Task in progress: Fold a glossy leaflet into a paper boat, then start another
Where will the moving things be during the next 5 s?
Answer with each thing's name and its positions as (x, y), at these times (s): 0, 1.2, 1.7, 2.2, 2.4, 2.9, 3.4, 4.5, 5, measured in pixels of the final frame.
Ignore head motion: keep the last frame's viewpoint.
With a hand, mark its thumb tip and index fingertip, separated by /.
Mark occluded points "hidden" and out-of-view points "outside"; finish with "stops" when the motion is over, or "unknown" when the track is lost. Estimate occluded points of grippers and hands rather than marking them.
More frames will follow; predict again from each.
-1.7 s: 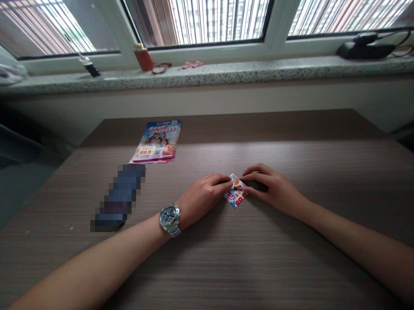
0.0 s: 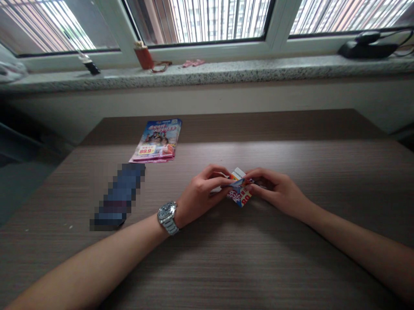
left hand: (230, 189)/(238, 185) (229, 182)/(230, 180) (229, 181)/(230, 170) (229, 181)/(231, 174) (230, 183)/(232, 176) (234, 190)/(239, 184) (235, 188)/(236, 187) (235, 188)/(235, 186) (233, 185)/(233, 188)
right hand: (248, 189)/(244, 183) (248, 182)/(245, 179) (249, 180)/(248, 185) (248, 180)/(248, 187) (246, 183)/(242, 185) (246, 185)/(245, 189) (247, 181)/(248, 187) (248, 180)/(249, 185) (250, 179)/(251, 184)

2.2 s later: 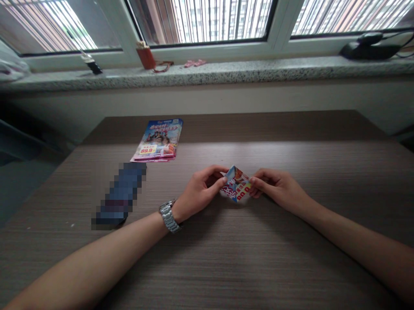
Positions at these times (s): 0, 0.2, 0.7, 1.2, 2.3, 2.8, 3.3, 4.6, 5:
folded colorful glossy leaflet: (237, 184) (237, 186) (241, 195) (243, 193) (243, 192) (243, 191) (244, 191) (245, 197) (246, 195)
left hand: (230, 181)/(232, 174) (231, 183)/(233, 176) (235, 191)/(240, 184) (236, 188)/(237, 187) (236, 188)/(236, 186) (234, 185)/(234, 188) (234, 184)/(234, 190) (235, 188)/(235, 192) (233, 185)/(237, 186)

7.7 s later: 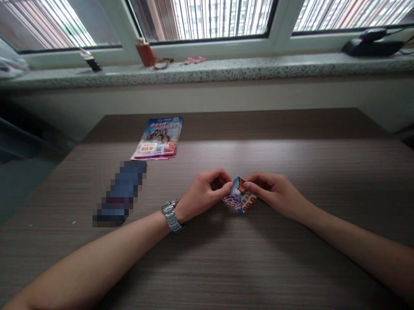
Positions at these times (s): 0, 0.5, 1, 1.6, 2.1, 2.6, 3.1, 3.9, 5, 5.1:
folded colorful glossy leaflet: (240, 195) (239, 200) (238, 192) (237, 192) (236, 192) (234, 191) (230, 190) (230, 190) (240, 184) (240, 184)
left hand: (236, 186)/(232, 189) (237, 185)/(235, 187) (233, 179)/(231, 181) (232, 179)/(230, 180) (231, 177)/(230, 179) (226, 179)/(225, 182) (222, 178)/(221, 180) (221, 178)/(220, 179) (227, 202)/(241, 190) (227, 203)/(242, 191)
right hand: (244, 187)/(243, 192) (242, 191)/(240, 195) (242, 188)/(240, 191) (246, 185)/(240, 193) (247, 183)/(241, 194) (250, 185)/(240, 179) (245, 199)/(231, 185) (241, 205)/(230, 186) (251, 184)/(236, 175) (252, 183)/(236, 174)

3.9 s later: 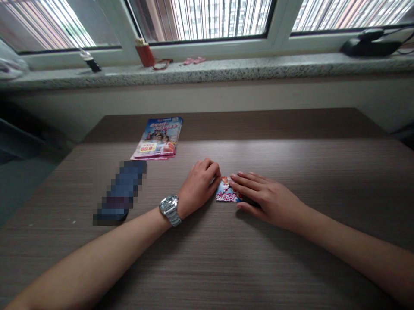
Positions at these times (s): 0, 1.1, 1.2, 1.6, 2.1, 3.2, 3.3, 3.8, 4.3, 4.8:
folded colorful glossy leaflet: (229, 189) (239, 184) (239, 184) (240, 182) (240, 181) stops
left hand: (220, 178)/(220, 179) (226, 201)/(240, 190) (226, 202)/(241, 190) (227, 207)/(241, 192) (235, 214)/(247, 191) (232, 219)/(247, 194) stops
right hand: (240, 204)/(229, 185) (250, 184)/(235, 175) (250, 183)/(235, 173) (252, 177)/(238, 167) (251, 181)/(237, 171) (255, 189)/(238, 180) (254, 187)/(239, 174) (251, 178)/(239, 169) stops

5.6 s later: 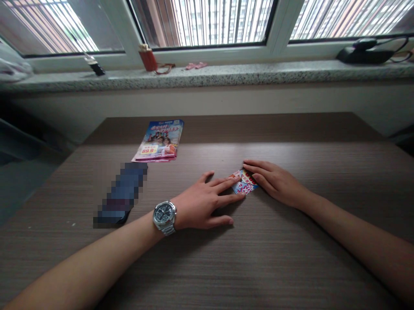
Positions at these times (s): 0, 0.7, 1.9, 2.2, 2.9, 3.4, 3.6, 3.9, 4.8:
left hand: (233, 222)/(248, 196) (236, 209)/(245, 188) (231, 192)/(237, 181) (231, 192)/(238, 183) (233, 200)/(243, 185) (234, 204)/(242, 187) (234, 204)/(241, 186) (234, 202)/(240, 185) (234, 201)/(239, 181)
right hand: (255, 177)/(242, 168) (253, 185)/(240, 175) (252, 188)/(241, 181) (256, 185)/(245, 182) (254, 178)/(247, 173) (252, 181)/(244, 175) (249, 189)/(239, 181) (250, 190)/(237, 182) (251, 192)/(237, 182)

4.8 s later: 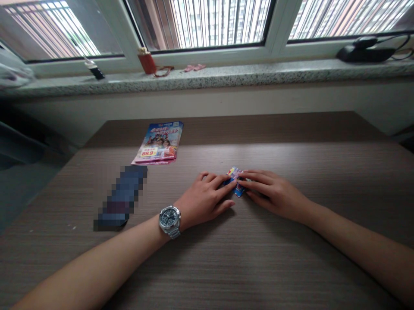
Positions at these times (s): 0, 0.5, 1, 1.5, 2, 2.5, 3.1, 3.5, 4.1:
left hand: (234, 204)/(239, 182) (234, 201)/(238, 182) (235, 201)/(238, 181) (233, 199)/(237, 184) (232, 192)/(237, 186) (232, 191)/(230, 189) (228, 186)/(225, 185) (227, 183)/(224, 184) (229, 181)/(234, 176)
right hand: (251, 193)/(237, 184) (249, 196)/(236, 186) (249, 196)/(239, 189) (251, 194)/(240, 191) (250, 193)/(243, 191) (248, 190)/(244, 189) (248, 185)/(245, 188) (247, 182)/(244, 179) (247, 184)/(236, 181)

